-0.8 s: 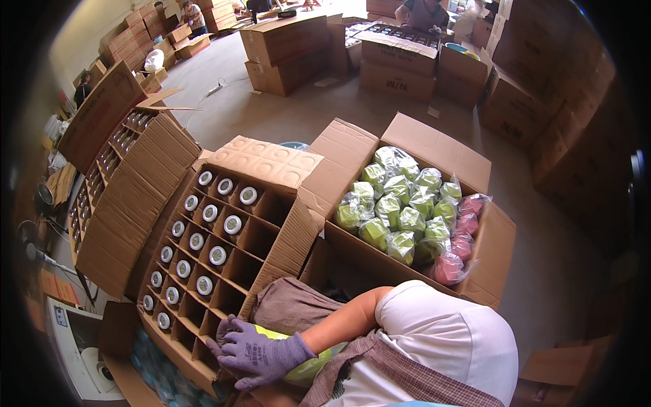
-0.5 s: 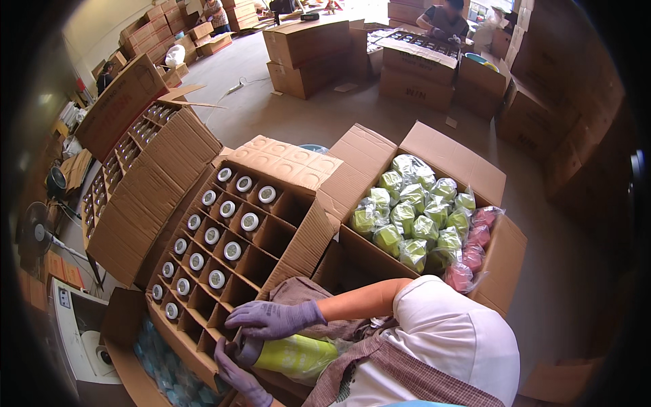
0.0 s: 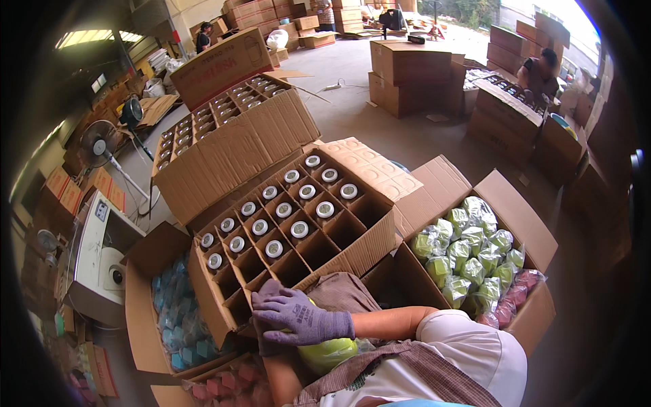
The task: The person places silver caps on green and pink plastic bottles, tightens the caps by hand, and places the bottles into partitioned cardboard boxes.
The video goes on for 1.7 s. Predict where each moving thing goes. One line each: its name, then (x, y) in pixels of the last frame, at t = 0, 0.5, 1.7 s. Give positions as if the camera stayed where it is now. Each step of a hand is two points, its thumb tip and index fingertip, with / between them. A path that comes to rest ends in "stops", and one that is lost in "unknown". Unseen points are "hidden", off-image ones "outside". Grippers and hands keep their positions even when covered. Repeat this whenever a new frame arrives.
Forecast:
green plastic bottle in clear bag: (323, 346) (323, 338) (318, 330)
gray screw-on bottle cap: (282, 312) (281, 309) (268, 298)
left hand: (253, 299)/(271, 288) (258, 309)/(278, 293) (261, 304)/(252, 298)
right hand: (272, 334)/(262, 311) (293, 316)/(279, 297) (272, 254)/(269, 245)

